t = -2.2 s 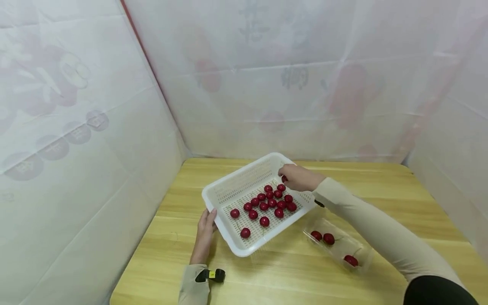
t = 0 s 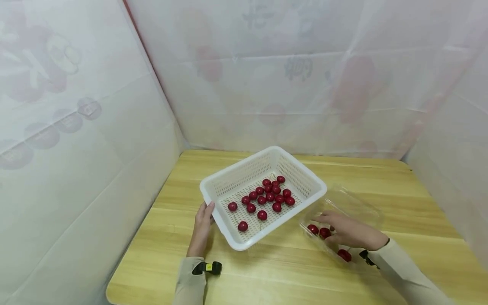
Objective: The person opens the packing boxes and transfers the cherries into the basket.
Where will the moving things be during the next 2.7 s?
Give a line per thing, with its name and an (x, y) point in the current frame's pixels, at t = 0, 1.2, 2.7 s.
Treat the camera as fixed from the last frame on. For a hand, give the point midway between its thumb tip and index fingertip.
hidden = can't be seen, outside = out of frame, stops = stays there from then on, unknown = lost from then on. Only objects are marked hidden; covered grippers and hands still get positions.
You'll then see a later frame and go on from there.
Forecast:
red cherry: (325, 233) (344, 214) hidden
right hand: (323, 233) (341, 221) unknown

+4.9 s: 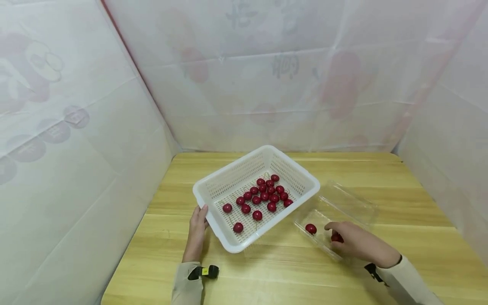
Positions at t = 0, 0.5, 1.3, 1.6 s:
red cherry: (336, 238) (343, 207) (295, 169) hidden
right hand: (333, 242) (337, 212) (294, 171) unknown

